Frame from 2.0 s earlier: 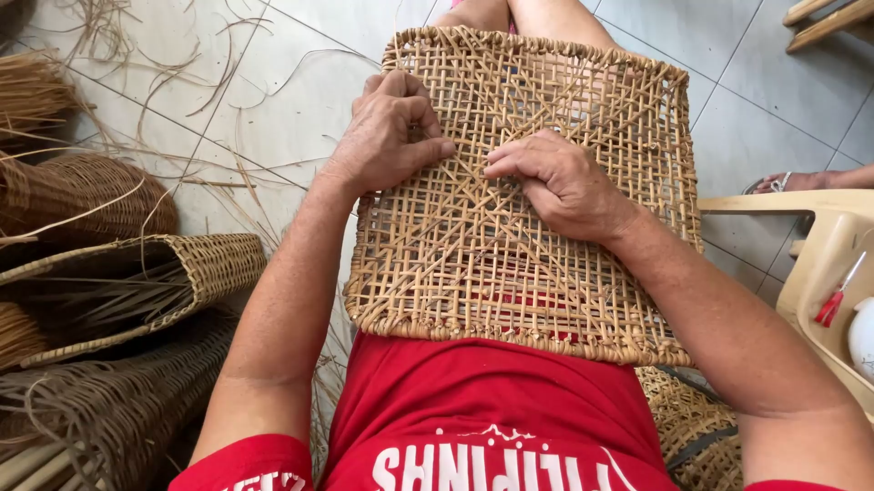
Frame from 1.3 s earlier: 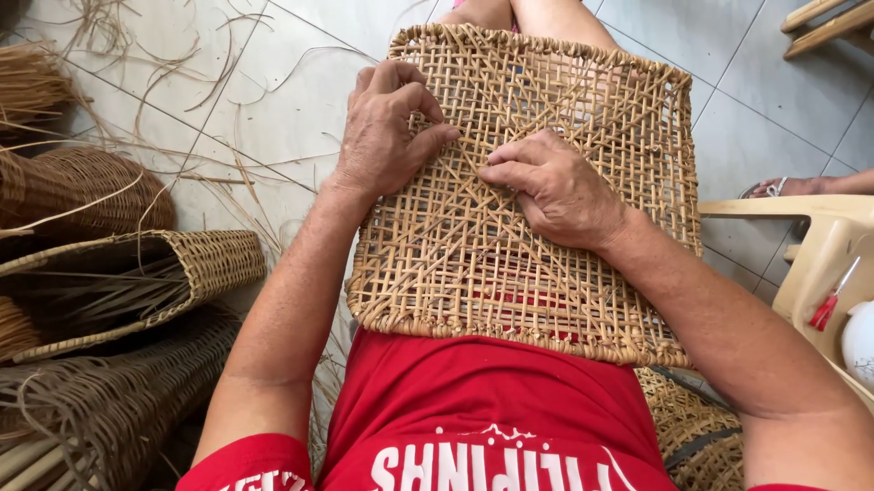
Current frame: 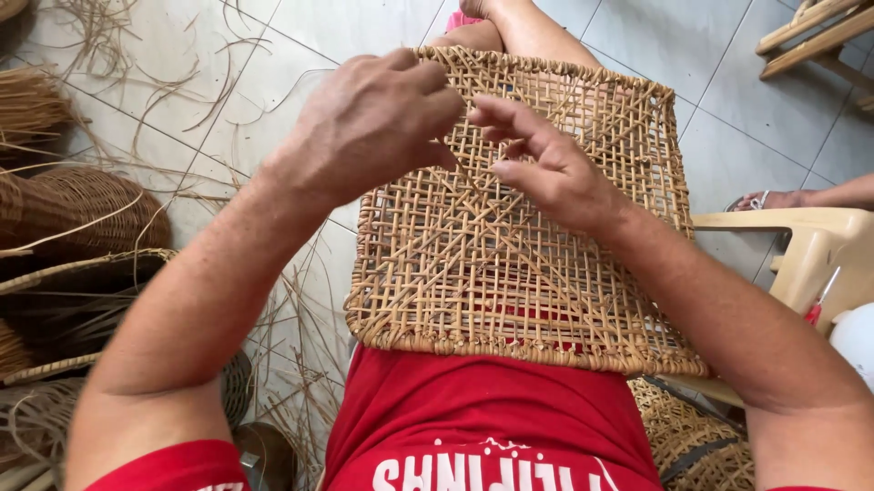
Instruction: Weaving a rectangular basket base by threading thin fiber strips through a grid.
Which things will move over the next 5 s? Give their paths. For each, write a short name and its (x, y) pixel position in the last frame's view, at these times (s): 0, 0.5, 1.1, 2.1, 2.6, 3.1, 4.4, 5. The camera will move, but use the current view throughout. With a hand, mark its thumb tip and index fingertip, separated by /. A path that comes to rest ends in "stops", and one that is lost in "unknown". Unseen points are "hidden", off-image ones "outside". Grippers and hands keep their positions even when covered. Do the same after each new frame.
long thin fiber strip: (467, 172) (409, 109) (612, 134) (689, 136) (692, 129) (677, 137) (670, 116) (665, 99)
left hand: (448, 162)/(443, 114) (275, 33)/(262, 32) (511, 165)/(483, 169) (505, 152)/(500, 159) (451, 115)/(468, 115) (466, 142)/(475, 155) (432, 153)/(450, 130) (437, 127)/(475, 140)
right hand: (496, 166)/(473, 98) (541, 191)/(525, 198) (527, 167)/(505, 159) (536, 151)/(521, 156) (538, 143)/(520, 145) (542, 154)/(522, 149) (524, 150)/(501, 157) (540, 144)/(519, 139)

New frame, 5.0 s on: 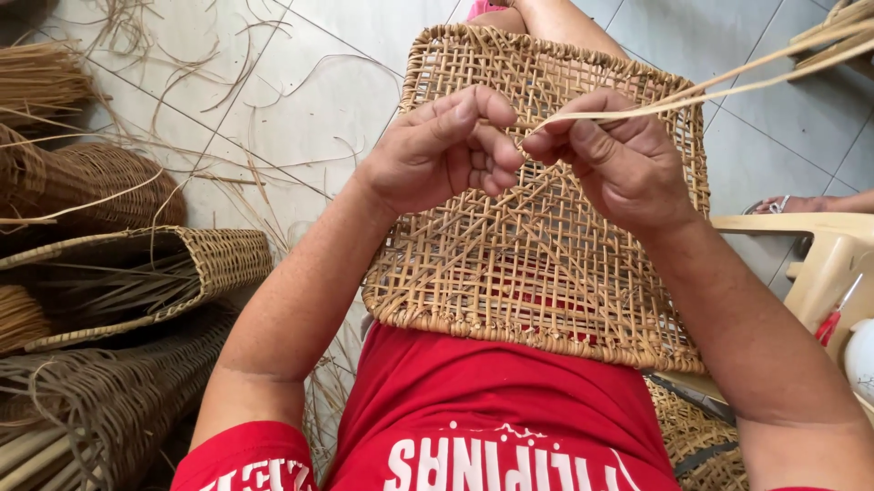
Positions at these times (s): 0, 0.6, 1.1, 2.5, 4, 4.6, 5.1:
long thin fiber strip: (710, 86) (709, 119) (708, 111) (646, 201) (621, 175) (658, 104) (630, 155)
left hand: (471, 109)/(509, 123) (507, 145)/(509, 149) (491, 129)/(520, 118) (368, 131)/(397, 122) (489, 174)/(484, 180) (500, 180)/(495, 167) (496, 194)/(472, 171)
right hand: (575, 130)/(553, 125) (549, 119)/(534, 112) (554, 114)/(538, 106) (542, 158)/(536, 154) (531, 149)/(527, 150) (550, 139)/(541, 140) (538, 151)/(527, 149)

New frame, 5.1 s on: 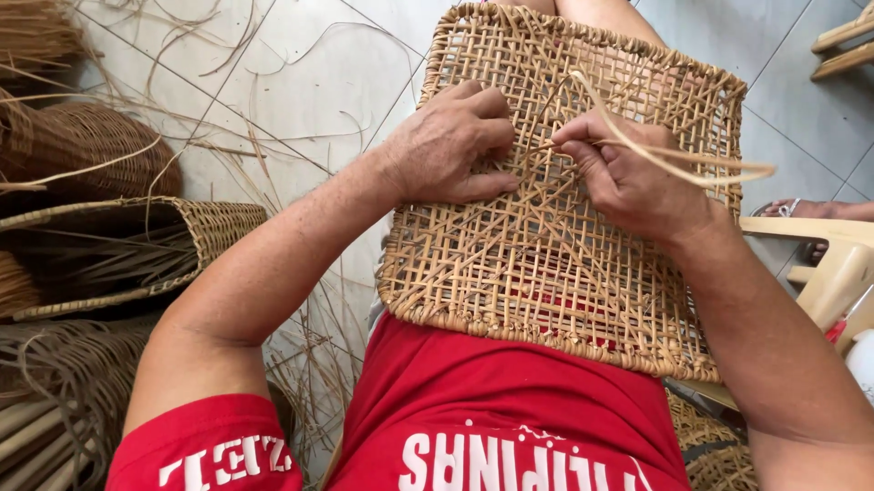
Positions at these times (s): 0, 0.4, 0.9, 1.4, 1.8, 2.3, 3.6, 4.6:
long thin fiber strip: (669, 155) (563, 225) (624, 60) (569, 42) (525, 42) (486, 44) (550, 28) (618, 75)
left hand: (520, 188)/(495, 162) (519, 187)/(491, 163) (519, 189)/(489, 162) (518, 196)/(469, 163) (518, 196)/(468, 163) (516, 197)/(466, 164) (519, 194)/(487, 159) (520, 194)/(491, 158)
right hand: (569, 145)/(557, 141) (535, 172)/(532, 172) (558, 130)/(547, 130) (537, 120)/(545, 132) (519, 122)/(536, 132) (509, 119)/(529, 120) (530, 118)/(537, 132) (567, 144)/(560, 150)

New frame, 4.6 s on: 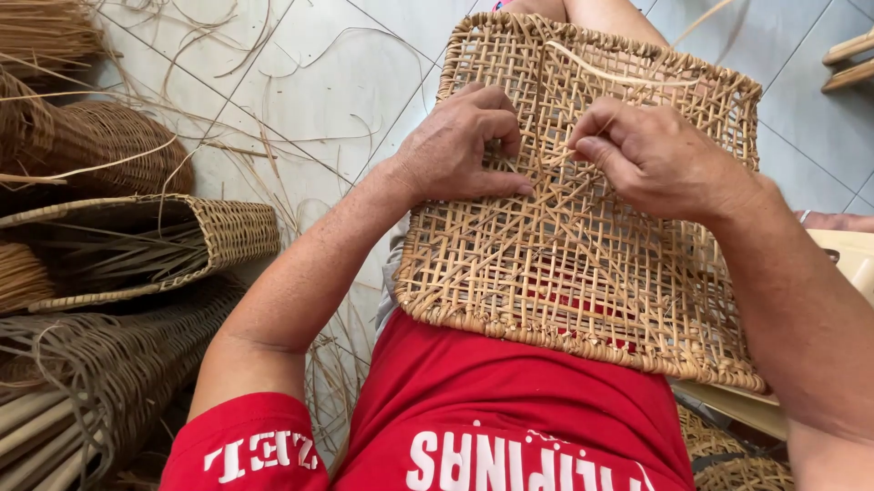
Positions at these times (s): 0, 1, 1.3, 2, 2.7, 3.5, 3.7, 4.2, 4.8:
rectangular woven basket base: (590, 200) (582, 200) (582, 199) (589, 200) (618, 201) (632, 208) (622, 199) (617, 201) (596, 198)
long thin fiber strip: (635, 79) (567, 54) (632, 62) (673, 113) (661, 117) (631, 142) (546, 77) (564, 64) (564, 37)
small red-handled scissors: hidden hidden hidden hidden hidden hidden (872, 308) (839, 320) hidden
left hand: (535, 195)/(506, 159) (534, 194)/(521, 157) (534, 195)/(520, 159) (536, 98)/(544, 82) (549, 167)/(557, 141) (564, 181)/(561, 160) (539, 177)/(555, 154) (527, 163)/(554, 147) (538, 174)/(546, 151)
right hand: (583, 146)/(575, 153) (543, 129)/(552, 136) (575, 138)/(566, 142) (584, 160)/(571, 163) (588, 157)/(579, 159) (860, 244)/outside (827, 297)/(864, 307) (815, 326)/(834, 324) (722, 157)/(694, 145)

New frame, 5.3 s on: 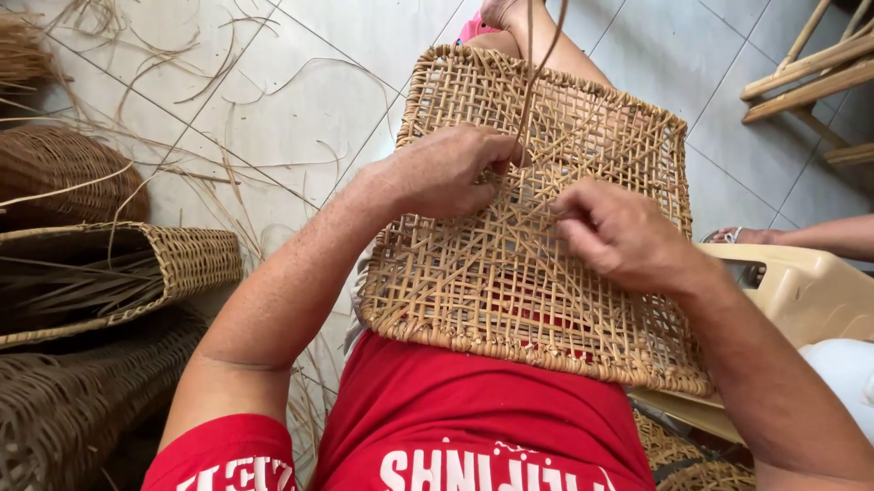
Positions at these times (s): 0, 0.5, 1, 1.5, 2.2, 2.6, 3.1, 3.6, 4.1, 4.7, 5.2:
rectangular woven basket base: (538, 221) (545, 225) (555, 233) (555, 233) (555, 233) (555, 233) (555, 233) (555, 233) (555, 233) (542, 221) (542, 215)
long thin fiber strip: (530, 75) (536, 62) (693, 225) (688, 256) (684, 256) (679, 260) (678, 269) (677, 275) (681, 275) (711, 88) (682, 91)
small red-handled scissors: hidden (551, 117) (645, 133) (608, 185) (601, 191) (596, 195) (590, 207) (582, 213) (616, 195) (633, 139) (618, 144)
left hand: (492, 181)/(507, 177) (504, 198)/(517, 182) (532, 114)/(553, 109) (514, 151)/(519, 153) (529, 174)/(538, 167) (524, 176)/(531, 170) (512, 190)/(523, 180) (513, 194)/(522, 190) (513, 185)/(524, 179) (522, 205)/(534, 178) (545, 205)/(547, 192)
right hand: (572, 221)/(561, 220) (524, 142)/(522, 137) (583, 143)/(578, 131) (555, 189)/(547, 187) (557, 193)/(546, 194) (555, 194)/(543, 196) (549, 206)/(539, 211) (545, 211)/(532, 215) (558, 212)/(545, 203) (576, 141)/(567, 138) (568, 150)/(556, 148)

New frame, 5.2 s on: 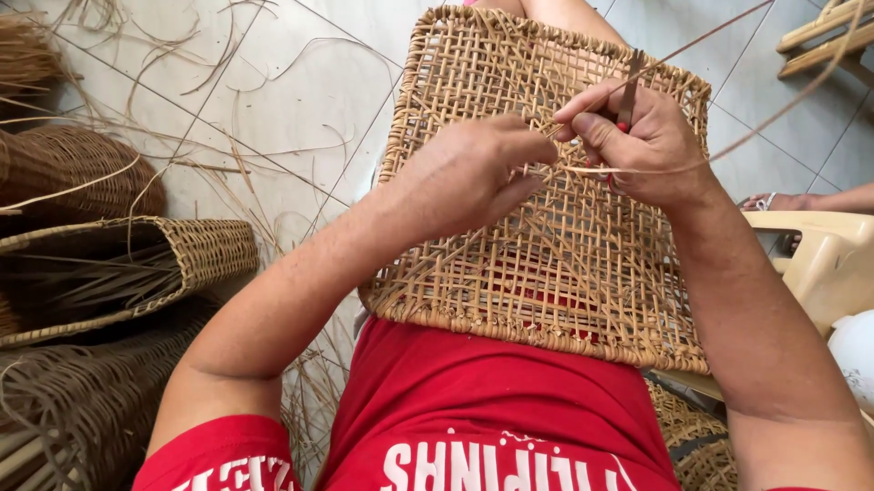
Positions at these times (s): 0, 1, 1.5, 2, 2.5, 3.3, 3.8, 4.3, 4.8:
long thin fiber strip: (696, 44) (694, 190) (719, 146) (699, 63) (623, 72) (655, 67) (676, 70) stops
small red-handled scissors: (625, 109) (624, 131) (629, 126) (630, 118) (626, 117) (637, 112) (647, 115) stops
left hand: (546, 180)/(549, 166) (538, 286)/(553, 234) (535, 278)/(564, 212) (515, 119)/(515, 127) (484, 120)/(479, 120) (498, 112)/(481, 118) (513, 128)/(503, 135) (488, 128)/(479, 130) (540, 129)/(531, 130)
right hand: (571, 119)/(559, 117) (566, 150)/(554, 148) (569, 140)/(556, 139) (574, 126)/(560, 128) (575, 127)/(561, 126) (584, 115)/(570, 117) (590, 110)/(578, 113) (588, 113)/(578, 113) (582, 115)/(578, 113)

